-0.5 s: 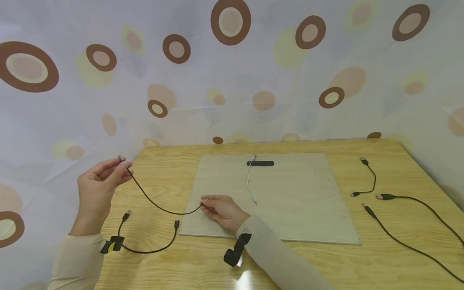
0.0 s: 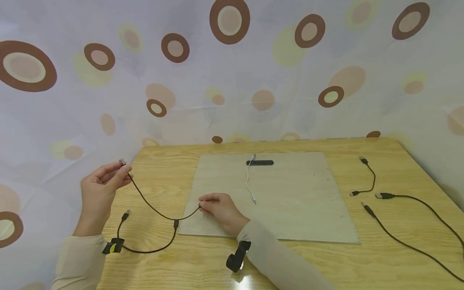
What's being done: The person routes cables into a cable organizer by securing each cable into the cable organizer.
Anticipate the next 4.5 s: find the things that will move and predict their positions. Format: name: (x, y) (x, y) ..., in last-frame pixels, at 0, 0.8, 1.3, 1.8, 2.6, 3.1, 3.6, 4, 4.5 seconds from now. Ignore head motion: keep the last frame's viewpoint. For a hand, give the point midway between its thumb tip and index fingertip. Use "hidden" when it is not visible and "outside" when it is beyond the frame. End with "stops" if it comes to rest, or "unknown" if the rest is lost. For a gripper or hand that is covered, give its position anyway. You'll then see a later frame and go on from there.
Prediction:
thin black USB cable: (156, 211) (157, 209) (161, 209) (170, 209) (185, 211) (200, 211) (209, 207) (213, 205) (226, 201)
left hand: (137, 165) (142, 167) (149, 167) (156, 167) (180, 165) (199, 164) (212, 161) (224, 156) (240, 156)
right hand: (206, 200) (208, 203) (214, 204) (220, 203) (232, 204) (242, 205) (248, 203) (253, 203) (262, 205)

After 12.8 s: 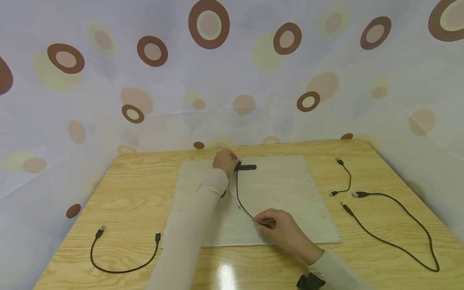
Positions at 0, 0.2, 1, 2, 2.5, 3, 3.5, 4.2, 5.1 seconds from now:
left hand: (243, 159) (244, 158) (236, 154) (243, 165) (243, 165) (244, 166) (236, 157) (224, 157) (193, 180)
right hand: (260, 221) (259, 221) (257, 218) (256, 220) (255, 218) (255, 213) (254, 214) (250, 214) (245, 218)

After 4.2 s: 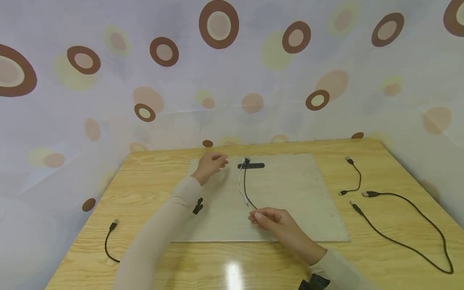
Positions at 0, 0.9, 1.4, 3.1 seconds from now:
left hand: (233, 155) (202, 177) (185, 180) (129, 209)
right hand: (257, 211) (252, 215) (243, 215) (202, 220)

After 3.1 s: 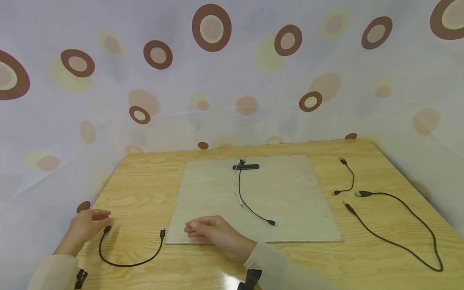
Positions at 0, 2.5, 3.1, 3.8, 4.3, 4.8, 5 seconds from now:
thicker black USB cable: (125, 266) (125, 264) (124, 257) (119, 241) (116, 223) (127, 218) (131, 219)
left hand: (124, 210) (119, 222) (115, 204) (107, 183) (95, 171) (99, 166) (104, 165)
right hand: (196, 221) (186, 230) stops

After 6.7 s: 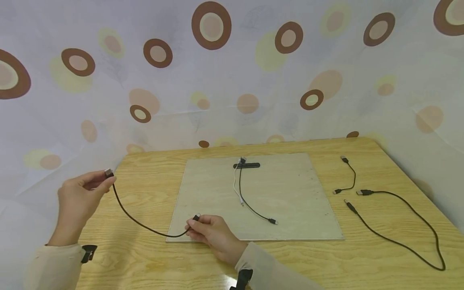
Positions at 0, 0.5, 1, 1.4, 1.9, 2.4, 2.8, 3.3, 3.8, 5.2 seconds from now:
thicker black USB cable: (140, 224) (142, 227) (148, 222) (153, 223) (164, 221) (177, 218) (186, 221) (197, 223) (207, 221) (236, 214)
left hand: (121, 174) (127, 174) (130, 173) (136, 172) (146, 171) (159, 171) (174, 172) (188, 174) (201, 174) (233, 161)
right hand: (195, 221) (196, 220) (203, 215) (209, 212) (218, 210) (228, 210) (234, 208) (240, 204) (251, 202) (270, 196)

